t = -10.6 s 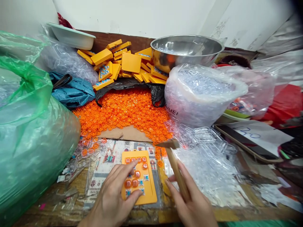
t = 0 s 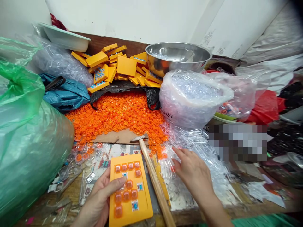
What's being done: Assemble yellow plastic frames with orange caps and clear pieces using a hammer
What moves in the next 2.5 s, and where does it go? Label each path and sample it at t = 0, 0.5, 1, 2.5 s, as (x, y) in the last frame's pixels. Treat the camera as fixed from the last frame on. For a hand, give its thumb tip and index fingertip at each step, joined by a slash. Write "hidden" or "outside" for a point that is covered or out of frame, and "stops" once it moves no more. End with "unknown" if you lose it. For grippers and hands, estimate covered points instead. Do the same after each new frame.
yellow plastic frame with orange caps: (130, 189) (134, 196) (138, 196) (129, 180)
clear plastic piece: (167, 165) (164, 167) (140, 182) (127, 183)
left hand: (129, 175)/(126, 161) (126, 174)/(128, 166) (134, 185)/(134, 166) (142, 204)/(134, 177)
right hand: (177, 157)/(171, 149) (169, 163)/(164, 158) (144, 185)/(142, 180) (144, 199)/(140, 202)

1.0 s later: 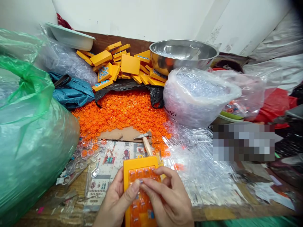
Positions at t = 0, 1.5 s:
yellow plastic frame with orange caps: (142, 191) (133, 176)
clear plastic piece: (143, 178) (132, 179)
left hand: (139, 180)/(138, 163) (147, 199)/(138, 173)
right hand: (148, 181)/(146, 176) (148, 194)/(144, 197)

